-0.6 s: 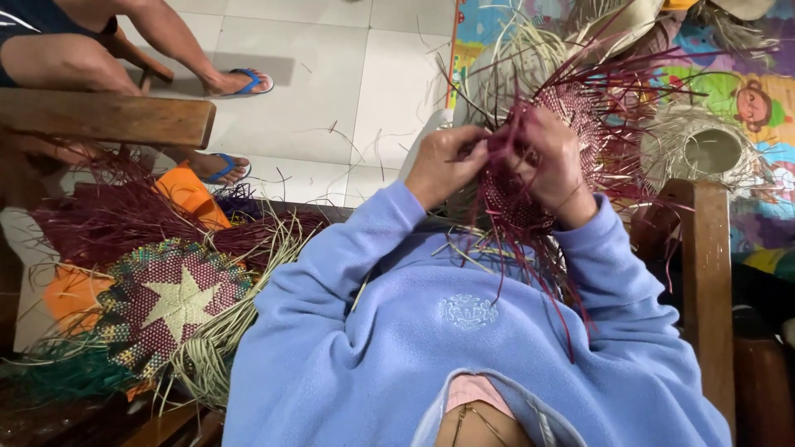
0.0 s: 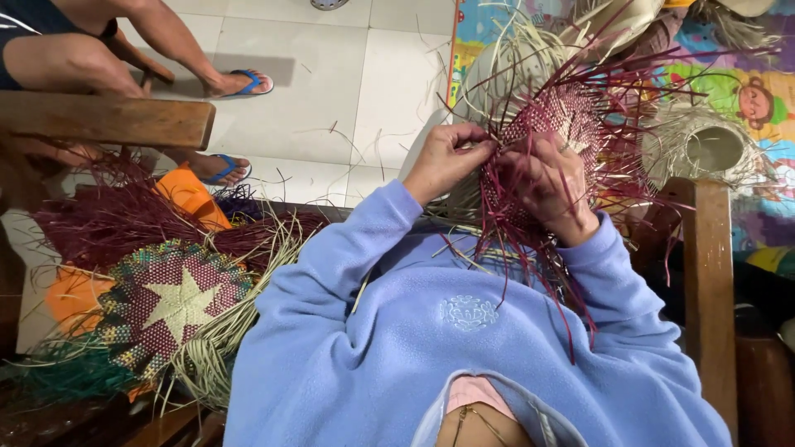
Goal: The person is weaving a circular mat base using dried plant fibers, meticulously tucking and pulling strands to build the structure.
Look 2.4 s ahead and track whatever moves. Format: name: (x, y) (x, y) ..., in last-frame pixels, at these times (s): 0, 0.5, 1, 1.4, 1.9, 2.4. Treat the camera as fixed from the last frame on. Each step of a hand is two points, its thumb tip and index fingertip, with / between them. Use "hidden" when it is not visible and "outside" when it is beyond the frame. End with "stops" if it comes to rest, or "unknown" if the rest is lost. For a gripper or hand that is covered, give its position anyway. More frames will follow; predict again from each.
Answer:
right hand: (513, 167)/(507, 159) (520, 146)/(530, 143) (507, 141)/(520, 140) (501, 148)/(507, 132) (500, 183)/(501, 167) (473, 256)/(484, 236)

